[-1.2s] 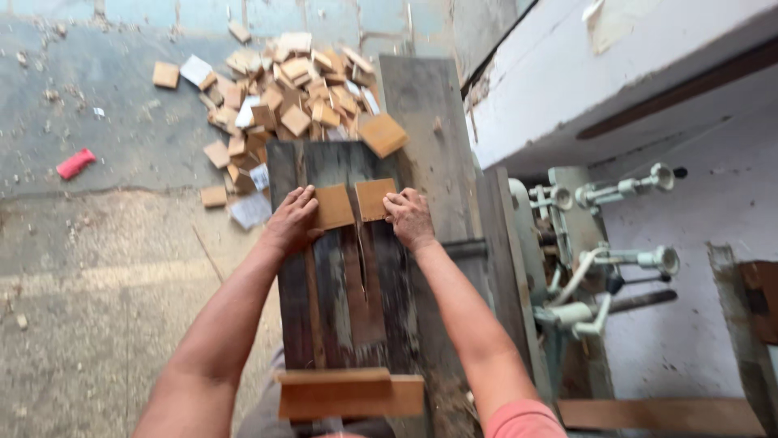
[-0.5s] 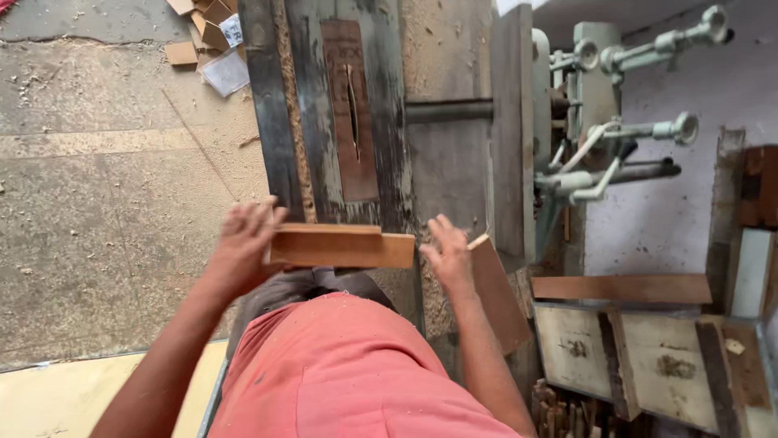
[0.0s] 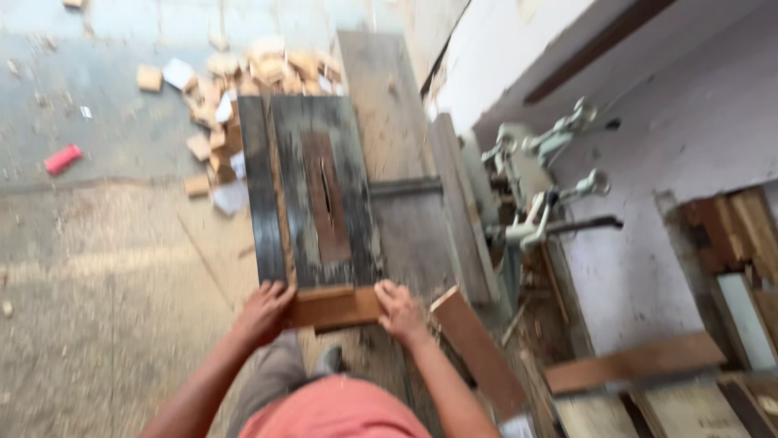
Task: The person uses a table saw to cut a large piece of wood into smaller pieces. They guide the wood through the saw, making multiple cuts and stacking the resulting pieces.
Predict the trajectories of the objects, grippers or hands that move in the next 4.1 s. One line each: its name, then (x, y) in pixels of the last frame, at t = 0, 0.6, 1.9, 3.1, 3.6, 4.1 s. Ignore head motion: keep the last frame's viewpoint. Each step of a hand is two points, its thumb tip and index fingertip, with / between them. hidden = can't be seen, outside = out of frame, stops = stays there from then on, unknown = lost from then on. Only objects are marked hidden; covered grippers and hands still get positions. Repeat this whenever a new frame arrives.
stack of thin wooden strips: (333, 305) (317, 304) (330, 264) (314, 165) (296, 63) hidden
flat reddish-brown board: (478, 349) (478, 349) (478, 349) hidden hidden (467, 335)
left hand: (285, 317)/(295, 285) (297, 317)/(302, 303) (305, 282)/(305, 262) (287, 183)/(286, 165) (262, 65)/(257, 38) (162, 334)/(160, 320)
right hand: (381, 317)/(377, 285) (376, 316)/(371, 278) (374, 272)/(366, 257) (356, 173)/(347, 160) (349, 70)/(346, 45) (457, 356)/(482, 327)

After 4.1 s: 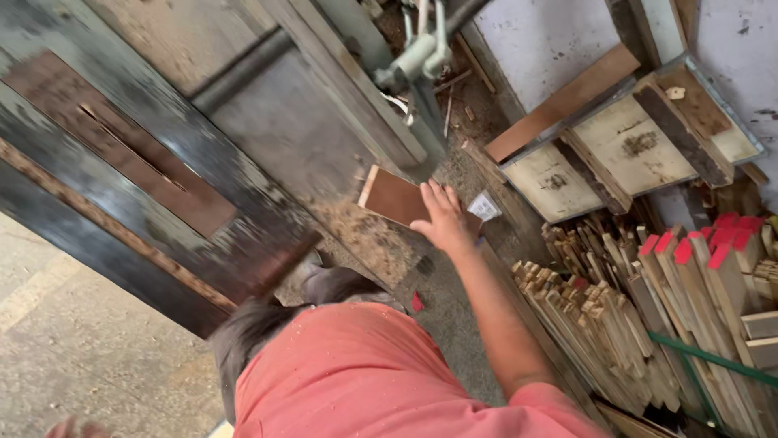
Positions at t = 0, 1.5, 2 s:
flat reddish-brown board: (411, 204) (191, 215) (134, 170)
left hand: (102, 398)/(85, 391) (182, 275)/(120, 234) (123, 233)/(47, 183)
right hand: (411, 220)/(422, 179) (265, 189)/(229, 164) (214, 142)/(174, 113)

